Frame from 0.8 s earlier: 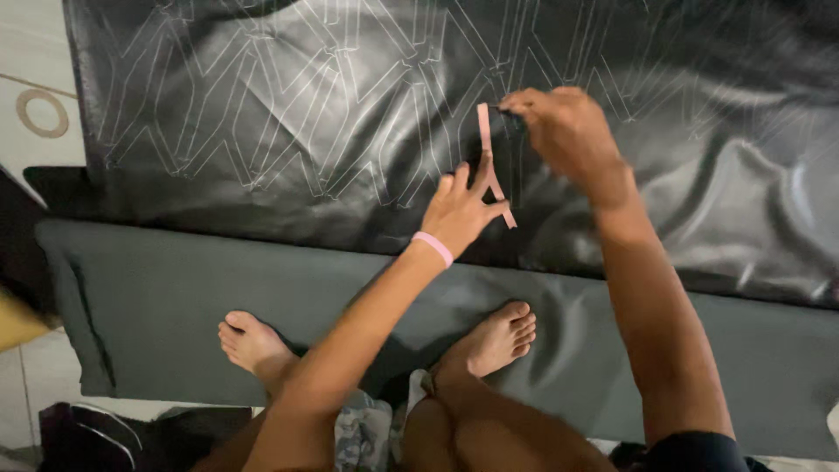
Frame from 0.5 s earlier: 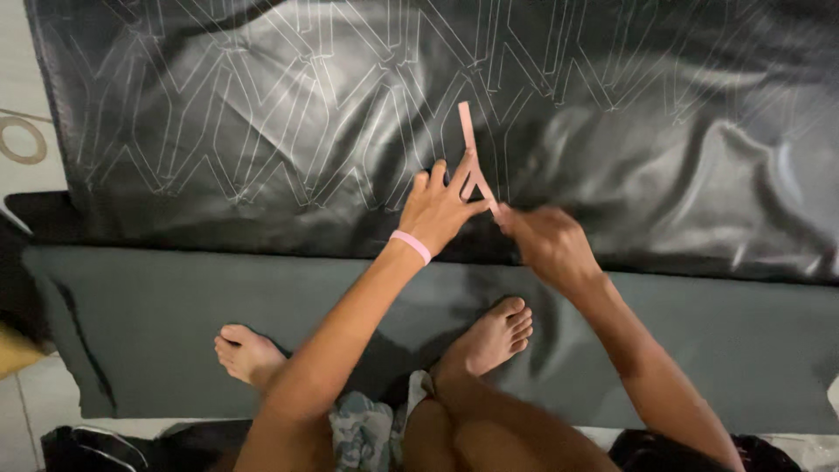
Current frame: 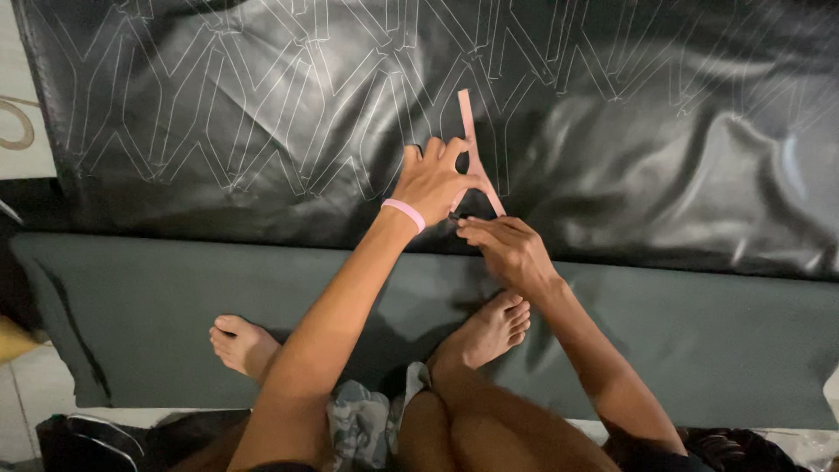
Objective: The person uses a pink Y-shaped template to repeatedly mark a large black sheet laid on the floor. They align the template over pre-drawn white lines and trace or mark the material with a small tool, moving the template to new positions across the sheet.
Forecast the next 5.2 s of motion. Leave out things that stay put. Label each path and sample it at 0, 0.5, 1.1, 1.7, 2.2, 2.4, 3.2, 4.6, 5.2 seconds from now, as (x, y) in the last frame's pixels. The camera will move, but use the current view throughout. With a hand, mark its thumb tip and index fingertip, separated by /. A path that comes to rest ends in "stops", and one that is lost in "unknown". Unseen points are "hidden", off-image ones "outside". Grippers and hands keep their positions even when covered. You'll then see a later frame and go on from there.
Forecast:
pink Y-shaped template: (476, 165) (476, 165) (476, 165) (479, 170) (522, 186) (522, 186) (511, 172) stops
small thin marking tool: (458, 223) (483, 184) (507, 223) (551, 243) (590, 271) (578, 238) (559, 224) (552, 220) (551, 222)
left hand: (451, 199)/(478, 193) (452, 203)/(478, 182) (455, 193)/(477, 184) (452, 215)/(477, 179) (503, 201)/(508, 166) (491, 203)/(499, 159) (486, 197)/(494, 141) (486, 194)/(494, 139) (484, 169)/(488, 124)
right hand: (487, 238)/(471, 237) (506, 202)/(487, 194) (530, 236)/(518, 231) (577, 263)/(564, 252) (607, 278)/(602, 272) (563, 241)/(574, 219) (537, 226)/(534, 196) stops

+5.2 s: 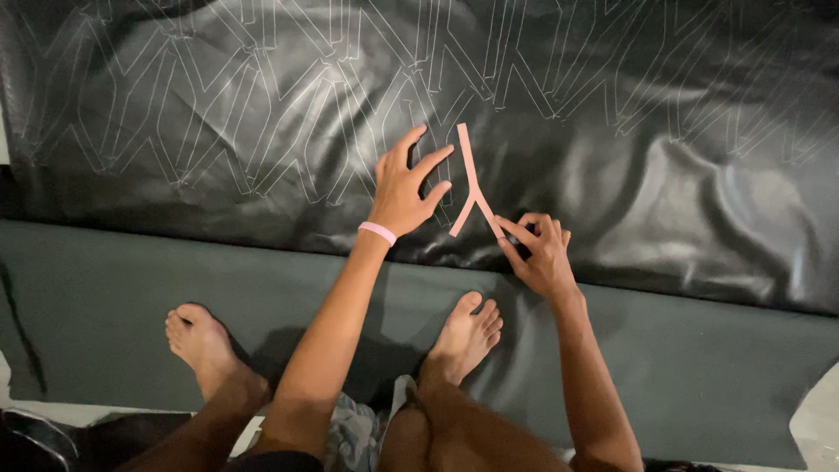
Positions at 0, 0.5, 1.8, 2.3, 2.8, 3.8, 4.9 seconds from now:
pink Y-shaped template: (475, 191) (474, 189) (470, 188) (469, 188) (463, 186) (458, 201) (458, 201)
small thin marking tool: (515, 243) (513, 239) (510, 239) (509, 237) (505, 234) (450, 237) (457, 147)
left hand: (450, 188)/(454, 146) (450, 224)/(463, 159) (447, 225)/(460, 158) (446, 225)/(458, 159) (439, 230)/(449, 162) (458, 241)/(464, 207) (487, 233)/(485, 210)
right hand: (502, 242)/(500, 220) (500, 241)/(498, 218) (498, 239)/(494, 217) (499, 239)/(494, 216) (494, 237)/(491, 214) (460, 257)/(452, 243) (482, 152)/(464, 143)

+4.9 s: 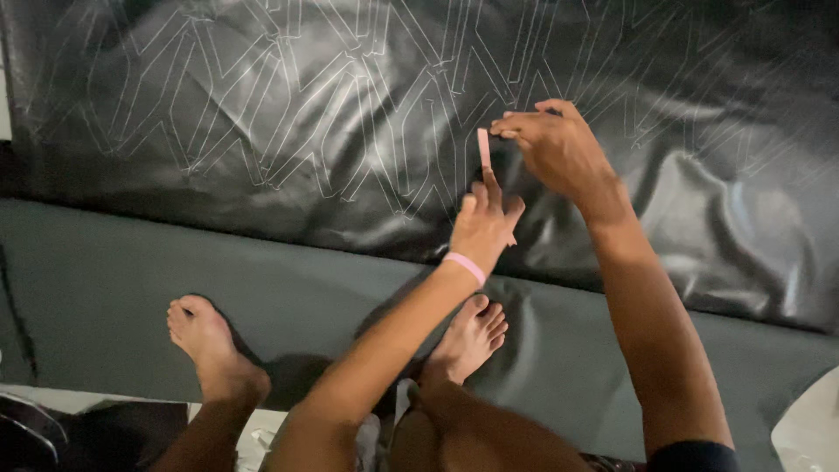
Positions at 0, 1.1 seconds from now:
small thin marking tool: (492, 131) (469, 237)
left hand: (509, 223)/(508, 200) (471, 205)/(490, 207)
right hand: (517, 138)/(499, 128) (498, 253)/(480, 245)

